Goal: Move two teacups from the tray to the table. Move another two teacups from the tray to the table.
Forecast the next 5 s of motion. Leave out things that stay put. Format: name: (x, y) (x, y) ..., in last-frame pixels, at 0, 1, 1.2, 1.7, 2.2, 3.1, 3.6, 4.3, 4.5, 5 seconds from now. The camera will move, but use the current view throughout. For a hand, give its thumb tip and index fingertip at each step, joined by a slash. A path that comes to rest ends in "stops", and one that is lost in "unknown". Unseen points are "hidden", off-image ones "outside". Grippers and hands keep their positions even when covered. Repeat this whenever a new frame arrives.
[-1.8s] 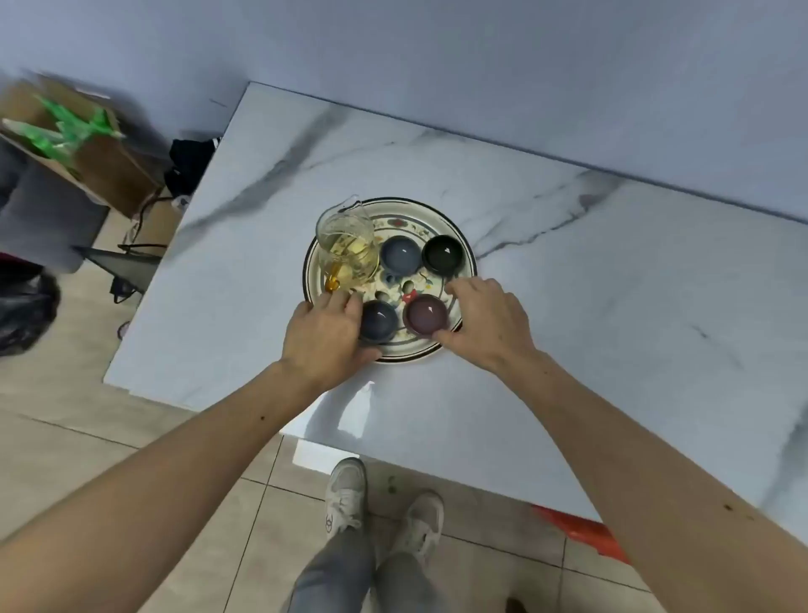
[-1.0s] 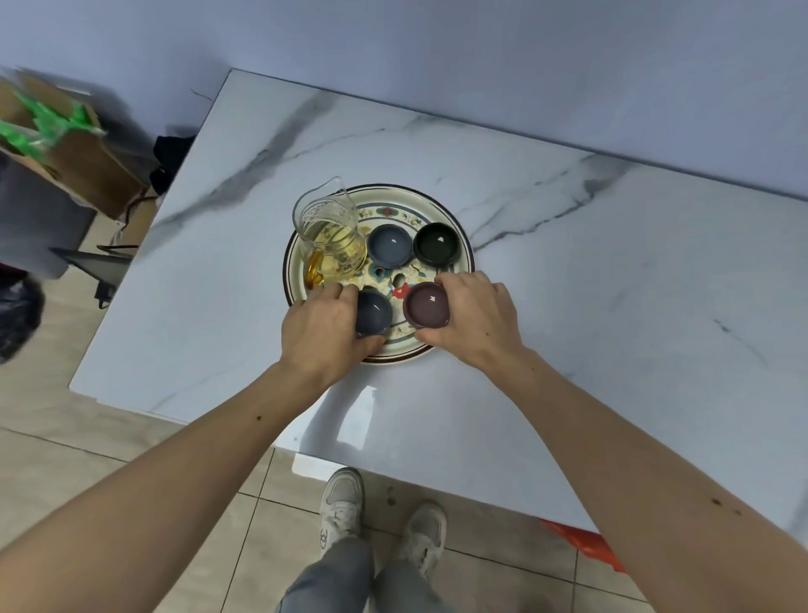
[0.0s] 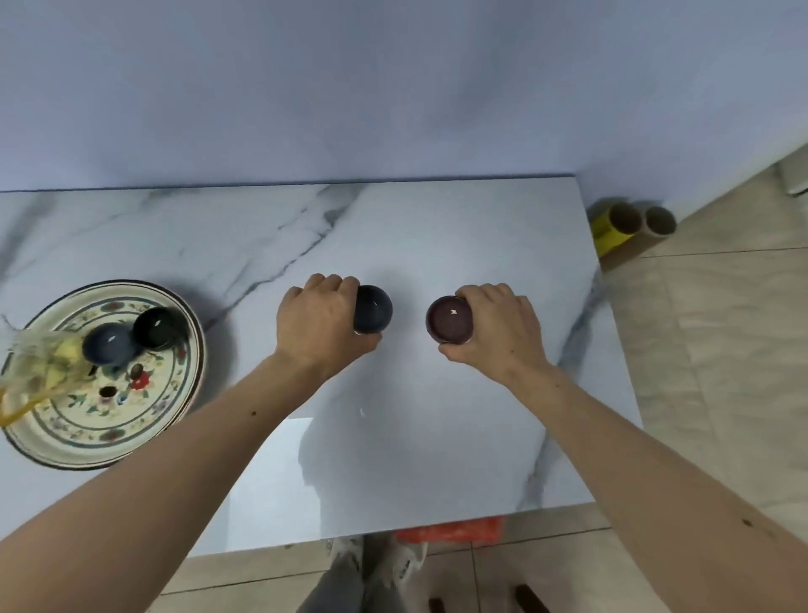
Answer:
dark slate teacup: (370, 308) (478, 277) stops
maroon teacup: (449, 320) (538, 276) stops
blue-gray teacup: (110, 344) (110, 344) (110, 344) (110, 344) (110, 344) (110, 344) (110, 344) (125, 358) (121, 369) (154, 349)
dark green teacup: (159, 329) (159, 329) (159, 329) (159, 329) (159, 329) (159, 329) (159, 329) (165, 338) (167, 341) (217, 333)
left hand: (375, 333)/(349, 299) (478, 288)/(461, 272) (475, 290)/(460, 273) (466, 290)/(451, 266) (355, 307)/(335, 290) (81, 393)/(59, 367) (128, 372)/(70, 325) (142, 370)/(92, 342) (141, 378)/(94, 355) (165, 370)/(131, 334)
right hand: (441, 349)/(459, 306) (533, 295)/(542, 262) (533, 294)/(543, 262) (541, 290)/(543, 250) (450, 279)/(438, 255) (180, 340)/(171, 314) (162, 362)/(154, 306) (170, 365)/(160, 319) (169, 369)/(160, 320) (212, 366)/(215, 310)

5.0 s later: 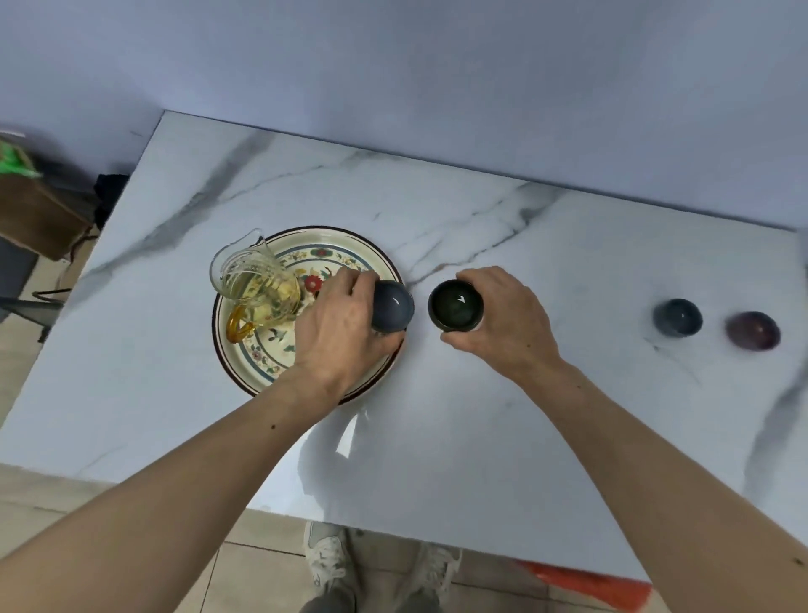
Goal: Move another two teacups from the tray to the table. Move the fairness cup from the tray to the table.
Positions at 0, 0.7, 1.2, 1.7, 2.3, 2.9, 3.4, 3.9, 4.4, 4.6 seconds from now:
blue-gray teacup: (389, 306) (623, 310) (702, 357) (699, 393) (690, 397) stops
dark green teacup: (456, 306) (697, 331) (773, 377) (767, 405) (759, 409) stops
left hand: (398, 330)/(372, 285) (629, 337)/(610, 289) (712, 381)/(690, 339) (710, 414)/(686, 375) (695, 420)/(676, 370) (644, 359)/(628, 330) (444, 332)/(433, 314) (294, 358)/(296, 339) (165, 363)/(176, 348) (164, 349)/(174, 333)
right hand: (445, 339)/(457, 282) (682, 358)/(702, 309) (762, 401)/(776, 355) (759, 430)/(772, 383) (749, 437)/(766, 383) (754, 354)/(740, 336) (557, 302)/(547, 290) (384, 306)/(378, 296) (218, 330)/(247, 337) (211, 320)/(244, 338)

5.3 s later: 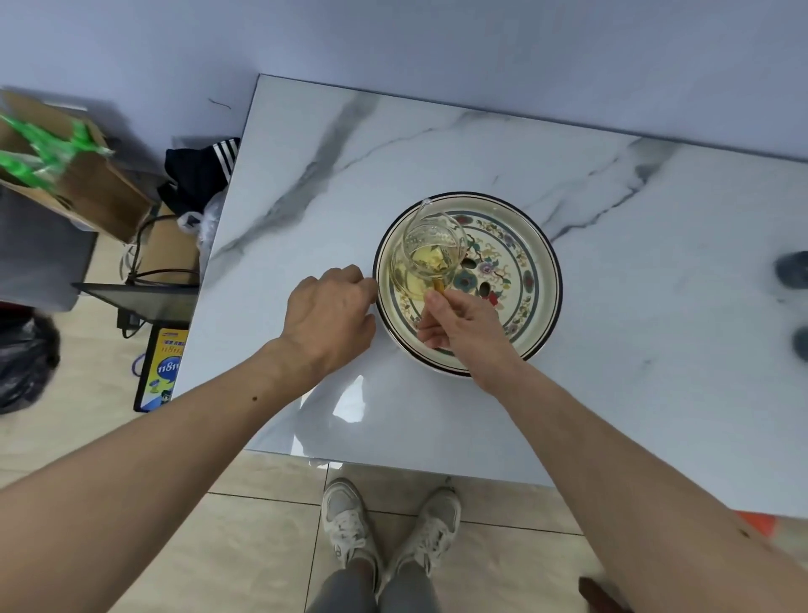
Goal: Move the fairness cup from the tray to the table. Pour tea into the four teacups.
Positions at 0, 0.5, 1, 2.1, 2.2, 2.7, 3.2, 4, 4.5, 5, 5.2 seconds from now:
glass pitcher with amber handle: (431, 252) (523, 262) (768, 257) outside outside outside outside outside outside outside outside
left hand: (366, 307)/(368, 292) (450, 297)/(450, 277) (699, 288)/(685, 267) outside outside outside outside outside outside stops
right hand: (429, 294)/(421, 318) (552, 305)/(544, 331) outside outside outside outside outside outside outside outside outside

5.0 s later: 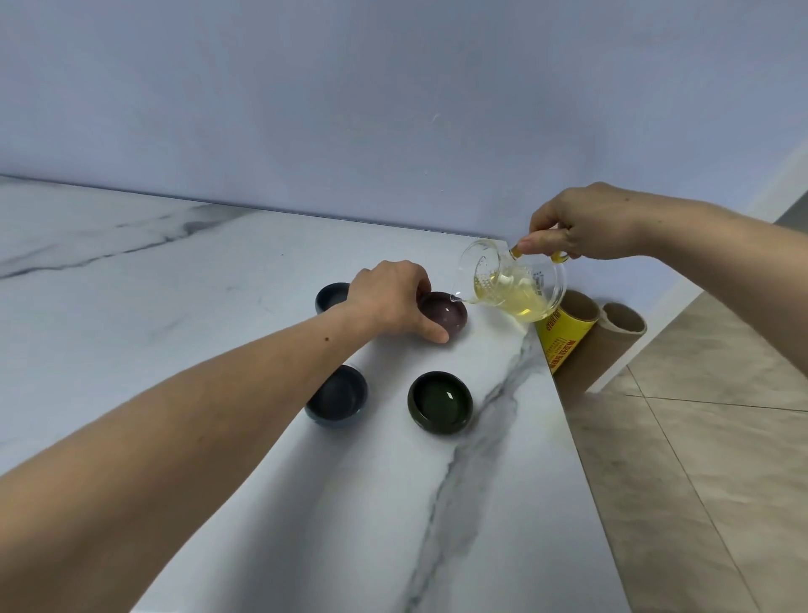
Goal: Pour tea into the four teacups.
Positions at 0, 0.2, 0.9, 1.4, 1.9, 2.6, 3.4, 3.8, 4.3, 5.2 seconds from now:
glass pitcher with amber handle: (514, 281) (508, 274) (508, 263) (504, 251) (501, 268) (468, 237) (387, 248) (381, 244) (370, 237) (369, 240)
left hand: (450, 338)/(427, 297) (451, 338)/(426, 296) (447, 340)/(424, 300) (444, 338)/(422, 298) (443, 337)/(423, 299) (377, 305)/(353, 249) (344, 329)/(326, 295) stops
right hand: (510, 244)/(530, 252) (504, 239)/(526, 243) (496, 232)/(520, 226) (493, 221)/(526, 213) (506, 236)/(535, 237) (490, 186)/(508, 211) (378, 221)/(413, 215) (369, 221)/(406, 209) (361, 213)/(397, 198) (362, 214)/(399, 198)

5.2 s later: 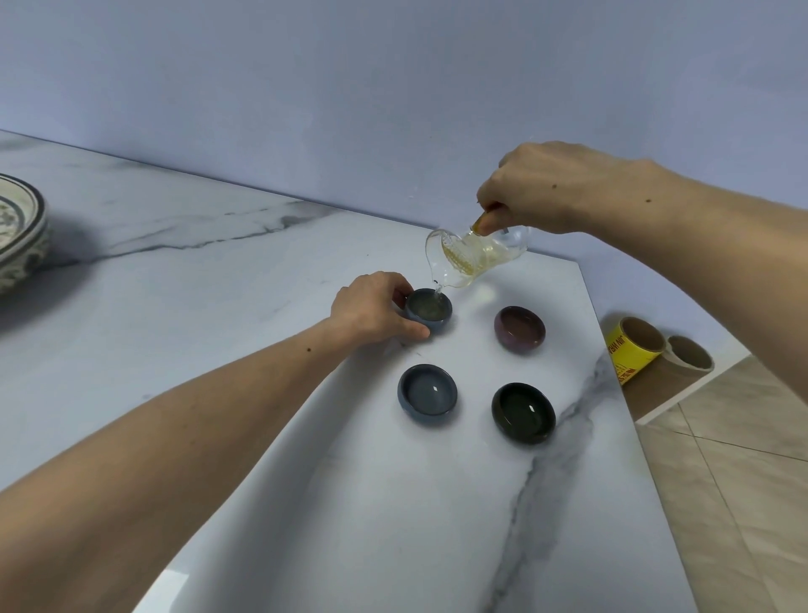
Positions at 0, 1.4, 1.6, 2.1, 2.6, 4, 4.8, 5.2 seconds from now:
glass pitcher with amber handle: (475, 253) (560, 366) (544, 378) (518, 353) (497, 347) (490, 339) (506, 358) (548, 352)
left hand: (430, 331)/(413, 297) (456, 432)/(422, 352) (457, 442)/(417, 376) (450, 436)/(414, 378) (447, 434)/(417, 379) (444, 433)/(414, 379) (441, 433)/(410, 376) (441, 424)/(407, 360)
right hand: (474, 229)/(508, 217) (574, 329)/(598, 339) (550, 341)/(571, 342) (510, 326)/(550, 313) (494, 319)/(527, 296) (496, 324)/(521, 296) (515, 333)/(553, 321) (567, 318)/(597, 322)

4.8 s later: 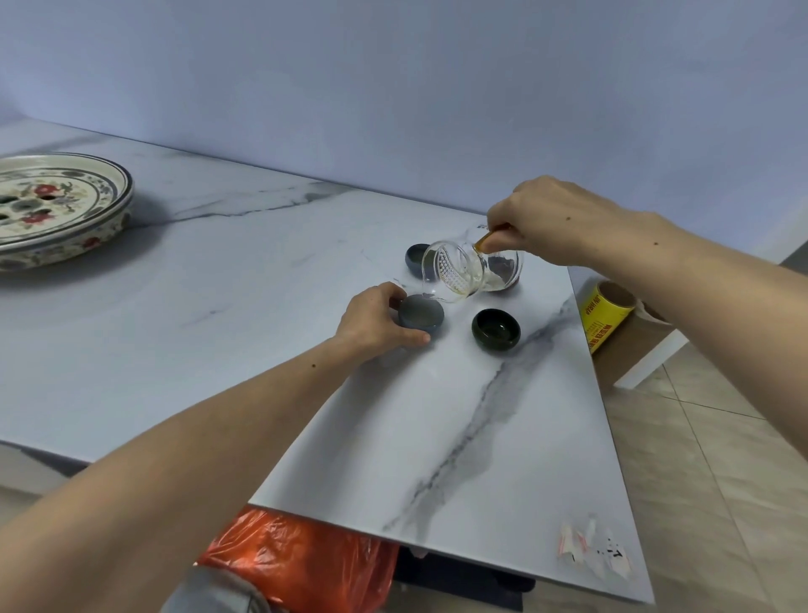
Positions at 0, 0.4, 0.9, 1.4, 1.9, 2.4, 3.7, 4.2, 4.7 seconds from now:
glass pitcher with amber handle: (471, 268) (501, 264) (560, 276) (551, 275) (542, 266) (539, 268) stops
left hand: (429, 339)/(407, 302) (429, 331)/(405, 290) (496, 340)/(472, 293) (503, 349)/(481, 311) stops
right hand: (474, 246)/(504, 242) (511, 235)/(537, 243) (565, 256)/(585, 254) (559, 261)/(571, 251) (553, 260)/(569, 248) (549, 262)/(565, 246) (545, 266)/(564, 249) (548, 272)/(566, 253) (549, 274)/(570, 256)

